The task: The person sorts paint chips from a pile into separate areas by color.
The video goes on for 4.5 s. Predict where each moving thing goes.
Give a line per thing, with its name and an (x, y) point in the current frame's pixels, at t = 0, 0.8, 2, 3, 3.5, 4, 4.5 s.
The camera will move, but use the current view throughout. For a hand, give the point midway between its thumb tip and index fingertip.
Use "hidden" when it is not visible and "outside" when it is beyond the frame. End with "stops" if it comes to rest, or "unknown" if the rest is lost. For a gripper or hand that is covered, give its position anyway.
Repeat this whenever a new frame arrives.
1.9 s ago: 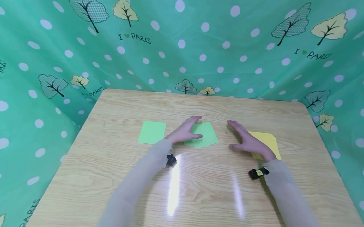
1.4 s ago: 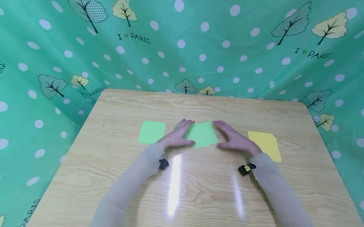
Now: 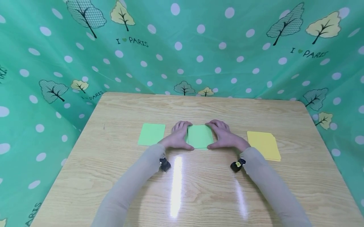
green square paint chip: (200, 136) (203, 133) (197, 133) (176, 134) (168, 135) (160, 134) (153, 134)
left hand: (191, 136) (192, 132) (186, 132) (165, 134) (157, 135) (148, 135) (142, 134)
right hand: (205, 136) (207, 133) (203, 133) (181, 134) (173, 134) (164, 134) (157, 134)

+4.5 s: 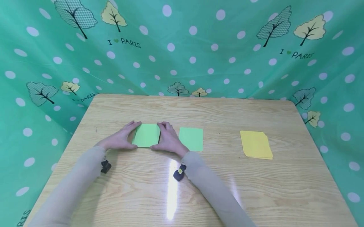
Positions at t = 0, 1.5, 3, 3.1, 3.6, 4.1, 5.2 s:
left hand: (136, 136) (139, 129) (178, 136) (179, 136) (180, 139) (180, 139) (181, 135)
right hand: (151, 135) (158, 133) (193, 137) (195, 137) (196, 140) (196, 140) (197, 135)

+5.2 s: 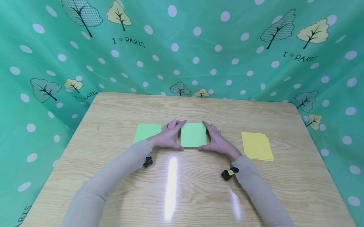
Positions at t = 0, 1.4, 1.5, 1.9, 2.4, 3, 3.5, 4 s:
green square paint chip: (194, 135) (183, 129) (180, 129) (171, 130) (162, 133) (155, 134) (149, 135) (147, 136)
left hand: (183, 135) (171, 129) (168, 129) (158, 131) (149, 132) (142, 133) (136, 135) (135, 137)
right hand: (199, 135) (189, 130) (186, 130) (178, 131) (170, 133) (163, 135) (156, 135) (155, 137)

